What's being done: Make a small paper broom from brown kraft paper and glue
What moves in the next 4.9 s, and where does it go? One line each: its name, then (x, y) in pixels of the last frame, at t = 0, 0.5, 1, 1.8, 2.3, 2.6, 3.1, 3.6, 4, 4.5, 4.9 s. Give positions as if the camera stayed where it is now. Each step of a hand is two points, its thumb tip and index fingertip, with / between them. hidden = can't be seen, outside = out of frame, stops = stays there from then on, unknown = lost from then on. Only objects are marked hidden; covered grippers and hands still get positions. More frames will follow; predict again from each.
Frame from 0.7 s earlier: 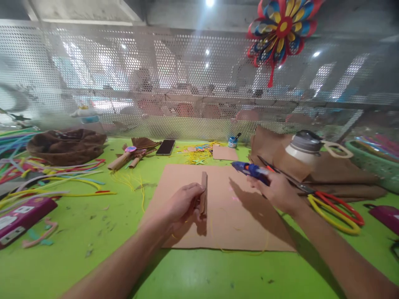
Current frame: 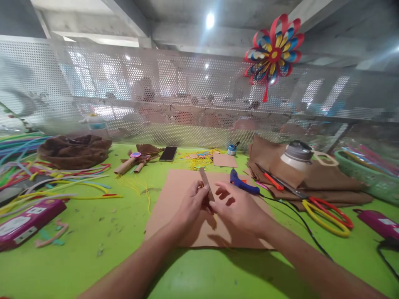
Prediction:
folded brown kraft paper strip: (207, 189) (209, 190) (209, 192) (208, 190) (211, 194) (208, 194) (209, 193) (208, 194) (203, 190) (209, 191) (216, 194)
thin yellow string: (224, 242) (222, 231) (224, 235) (225, 238) (224, 240) (224, 239) (223, 243) (223, 243) (220, 236) (226, 238) (231, 235)
left hand: (212, 188)/(210, 193) (211, 185)/(210, 193) (210, 188)/(210, 195) (215, 190)/(214, 193) (217, 191)/(214, 196) (213, 189)/(212, 192) (212, 189)/(210, 194) (210, 190)/(209, 193) (204, 184)/(204, 188) (207, 183)/(214, 187) (218, 190)/(222, 191)
right hand: (216, 201)/(215, 185) (214, 200)/(212, 202) (216, 204)/(214, 206) (215, 200)/(214, 204) (216, 200)/(216, 207) (218, 199)/(215, 202) (218, 206)/(214, 197) (219, 205)/(214, 195) (227, 200)/(221, 191) (227, 200)/(227, 209) (221, 199)/(220, 190)

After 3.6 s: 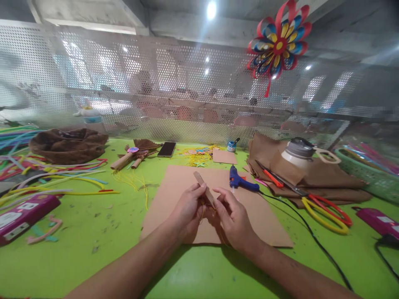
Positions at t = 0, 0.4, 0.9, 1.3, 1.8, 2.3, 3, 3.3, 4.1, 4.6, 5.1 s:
folded brown kraft paper strip: (206, 190) (201, 186) (207, 188) (214, 190) (215, 189) (215, 193) (216, 191) (215, 192) (213, 198) (210, 197) (204, 186)
thin yellow string: (221, 242) (219, 232) (220, 233) (223, 233) (222, 234) (222, 238) (221, 232) (220, 234) (221, 243) (220, 241) (217, 231)
left hand: (208, 186)/(207, 190) (201, 180)/(202, 184) (205, 179)/(212, 183) (216, 187)/(221, 188) (218, 188)/(223, 190) (215, 187)/(220, 192) (221, 191)/(227, 191) (219, 190)/(224, 190) (213, 189)/(223, 193) (212, 190)/(222, 191) (206, 183)/(214, 181)
right hand: (217, 202)/(212, 191) (226, 197)/(219, 187) (226, 197)/(225, 206) (219, 196)/(218, 186) (220, 198)/(216, 185) (231, 188)/(225, 182) (222, 196)/(216, 184) (223, 193)/(217, 183) (231, 188)/(223, 183) (236, 183)/(230, 177) (236, 182)/(234, 171)

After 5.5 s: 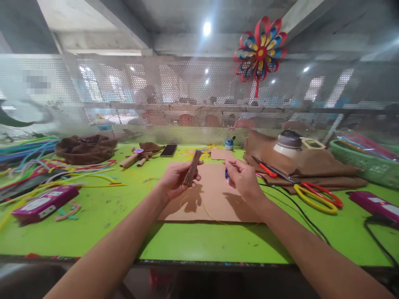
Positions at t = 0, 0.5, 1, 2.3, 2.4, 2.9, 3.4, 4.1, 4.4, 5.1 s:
folded brown kraft paper strip: (193, 169) (193, 169) (198, 174) (202, 179) (200, 176) (189, 164) (204, 180) (211, 188) (215, 182) (214, 178)
thin yellow string: (206, 213) (206, 212) (207, 214) (214, 218) (211, 217) (193, 190) (190, 232) (184, 229) (185, 227) (186, 225)
left hand: (193, 165)/(202, 164) (193, 165)/(202, 165) (197, 170)/(209, 171) (201, 173)/(215, 176) (200, 172)/(212, 172) (190, 160)/(195, 159) (205, 175)/(215, 177) (205, 170)/(211, 175) (221, 197)/(218, 189) (207, 188)/(209, 186)
right hand: (226, 164)/(224, 163) (232, 160)/(231, 157) (221, 170)/(223, 171) (218, 168)/(203, 182) (218, 169)/(205, 185) (221, 203)/(211, 206) (224, 166)/(219, 165) (220, 170)/(225, 174) (220, 169)/(225, 174) (224, 168)/(223, 159)

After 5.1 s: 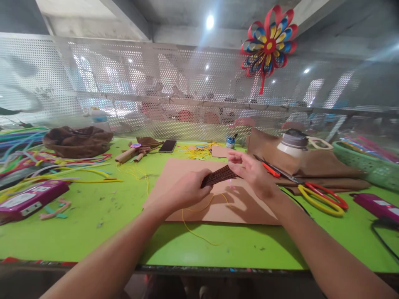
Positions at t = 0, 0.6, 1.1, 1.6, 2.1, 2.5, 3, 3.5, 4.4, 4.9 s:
folded brown kraft paper strip: (218, 176) (219, 177) (216, 176) (215, 174) (213, 163) (206, 157) (201, 154) (212, 166) (213, 193) (214, 194)
thin yellow string: (186, 226) (186, 225) (187, 224) (189, 222) (194, 210) (193, 208) (186, 209) (191, 210) (196, 212) (196, 213)
left hand: (210, 187)/(212, 184) (212, 186)/(211, 187) (213, 188)/(216, 185) (213, 180)/(213, 186) (201, 170)/(204, 168) (199, 165)/(201, 168) (200, 168)/(203, 166) (207, 185)/(211, 183) (203, 205)/(213, 208) (212, 200)/(212, 209)
right hand: (230, 165)/(227, 156) (223, 183)/(217, 166) (229, 176)/(225, 174) (228, 171)/(223, 165) (235, 171)/(228, 163) (251, 151)/(246, 151) (206, 145)/(207, 154) (218, 151)/(217, 159) (214, 197)/(210, 199) (215, 198)/(210, 201)

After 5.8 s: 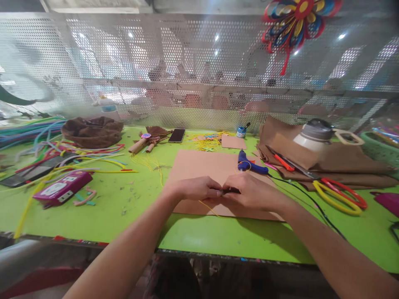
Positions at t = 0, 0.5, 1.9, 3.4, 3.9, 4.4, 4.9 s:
folded brown kraft paper strip: (226, 190) (226, 190) (221, 172) (186, 146) (163, 138) (189, 132) (207, 175)
thin yellow string: (208, 207) (209, 208) (216, 204) (202, 194) (213, 233) (227, 257) (212, 213)
left hand: (226, 197)/(219, 204) (225, 197)/(221, 204) (228, 168)/(224, 175) (190, 146)/(194, 143) (168, 139)/(173, 136) (189, 136)/(201, 132) (209, 172)/(212, 175)
right hand: (224, 196)/(224, 197) (225, 195)/(226, 197) (220, 174)/(220, 176) (209, 221)/(200, 217) (260, 206)/(255, 208) (234, 177)/(226, 171) (227, 144)/(229, 147)

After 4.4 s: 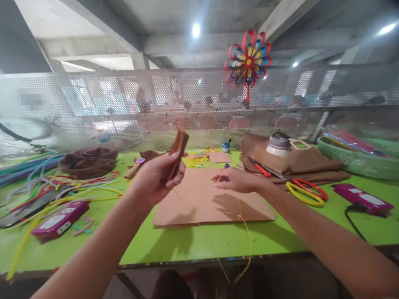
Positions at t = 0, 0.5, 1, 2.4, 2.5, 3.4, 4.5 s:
folded brown kraft paper strip: (176, 156) (198, 189) (195, 190) (196, 191) (195, 190) stops
thin yellow string: (211, 248) (205, 223) hidden (207, 236) (209, 237) (201, 227) (193, 220)
left hand: (177, 159)/(185, 156) (199, 187)/(202, 189) (197, 186)/(201, 188) (200, 190)/(202, 192) (201, 190)/(201, 192) (197, 193)/(198, 193) (195, 187)/(196, 189)
right hand: (218, 187)/(212, 183) (214, 160)/(216, 163) unknown

